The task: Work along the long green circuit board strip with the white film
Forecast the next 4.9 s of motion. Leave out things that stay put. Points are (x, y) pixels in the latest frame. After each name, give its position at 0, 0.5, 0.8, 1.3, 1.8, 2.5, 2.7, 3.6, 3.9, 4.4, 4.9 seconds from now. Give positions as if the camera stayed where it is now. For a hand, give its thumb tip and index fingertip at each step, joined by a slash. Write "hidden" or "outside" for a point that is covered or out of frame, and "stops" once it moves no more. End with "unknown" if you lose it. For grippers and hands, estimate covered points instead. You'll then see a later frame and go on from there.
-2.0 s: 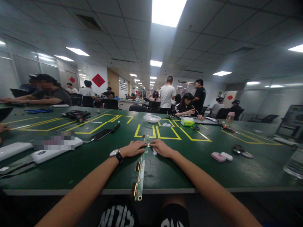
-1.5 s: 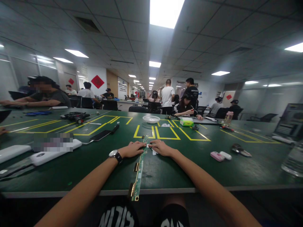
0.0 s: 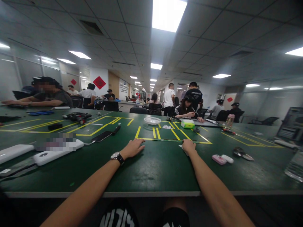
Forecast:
long green circuit board strip: (166, 141) (171, 141) (165, 147) (143, 171) (143, 172) (143, 172) (143, 172) (142, 171) (141, 172) (140, 171) (174, 141)
white flat film cable: (181, 146) (181, 146) (182, 147) (186, 148) (175, 150) (155, 155) (155, 155) (155, 154) (157, 155) (155, 157) (182, 146)
left hand: (144, 146)/(145, 142) (144, 147)/(146, 143) (144, 146)/(146, 143) (146, 153)/(147, 147) (146, 153)/(146, 146) (146, 154)/(146, 146) (146, 154)/(146, 146) (145, 153)/(147, 146) stops
right hand: (185, 143)/(182, 142) (184, 144)/(181, 142) (178, 143)/(173, 143) (154, 151)/(147, 150) unknown

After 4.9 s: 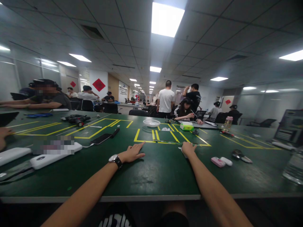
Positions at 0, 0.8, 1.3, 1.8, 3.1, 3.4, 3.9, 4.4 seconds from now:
long green circuit board strip: (173, 143) (156, 154) (138, 178) stops
white flat film cable: (180, 149) (186, 150) (186, 150) (175, 153) (151, 158) stops
left hand: (145, 154)/(146, 142) (144, 150)/(146, 142) (145, 157)/(147, 149) stops
right hand: (184, 145)/(182, 145) (172, 148)/(166, 146) (157, 150)/(153, 148) (165, 146)/(166, 144) (151, 155)/(146, 155) stops

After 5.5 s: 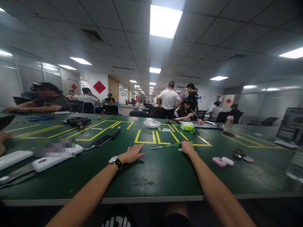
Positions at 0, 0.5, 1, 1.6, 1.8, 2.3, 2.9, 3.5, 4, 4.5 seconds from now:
long green circuit board strip: (169, 146) (171, 144) (162, 153) (145, 169) (139, 178) stops
white flat film cable: (180, 149) (182, 149) (184, 150) (188, 152) (188, 152) (180, 150) (154, 158) stops
left hand: (144, 153)/(145, 143) (144, 153)/(146, 145) (144, 154)/(146, 146) (145, 155)/(147, 146) (145, 157)/(146, 149) stops

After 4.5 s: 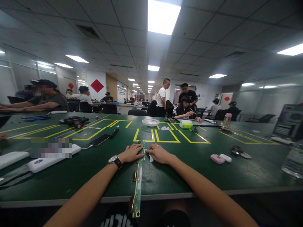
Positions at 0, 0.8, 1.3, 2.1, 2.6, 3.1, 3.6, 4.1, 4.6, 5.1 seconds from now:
long green circuit board strip: (139, 175) (139, 175) (139, 175) (138, 175) (165, 144) (172, 142) (172, 142) (144, 170) (142, 175) (142, 175)
white flat film cable: (151, 158) (151, 157) (151, 157) (153, 158) (178, 147) (183, 147) (183, 147) (189, 149) (174, 151) (158, 154)
right hand: (150, 154)/(145, 152) (151, 153)/(144, 152) (153, 153)/(145, 154) (152, 154)/(142, 152) (181, 144)/(177, 144) (187, 144)/(184, 143) (187, 144)/(183, 144) (157, 153)/(148, 152) unknown

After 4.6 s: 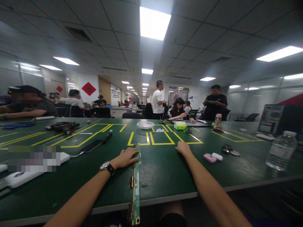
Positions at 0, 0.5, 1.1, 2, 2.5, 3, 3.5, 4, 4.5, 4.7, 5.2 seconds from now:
long green circuit board strip: (136, 180) (136, 180) (137, 180) (136, 180) (136, 179) (135, 177) (165, 145) (166, 145) (156, 149) (146, 156) (132, 176)
white flat film cable: (169, 153) (152, 157) (149, 160) (147, 161) (148, 161) (150, 161) (176, 149) (177, 149) (179, 150) stops

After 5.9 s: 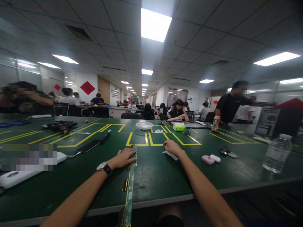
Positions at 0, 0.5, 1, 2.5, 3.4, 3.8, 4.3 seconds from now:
white flat film cable: (170, 154) (161, 154) (149, 160) (145, 163) (144, 162) (144, 162) (147, 162)
right hand: (166, 148)/(163, 148) (160, 150)/(156, 149) (148, 156)/(143, 156) (146, 158)/(138, 160) (145, 158)/(139, 158) stops

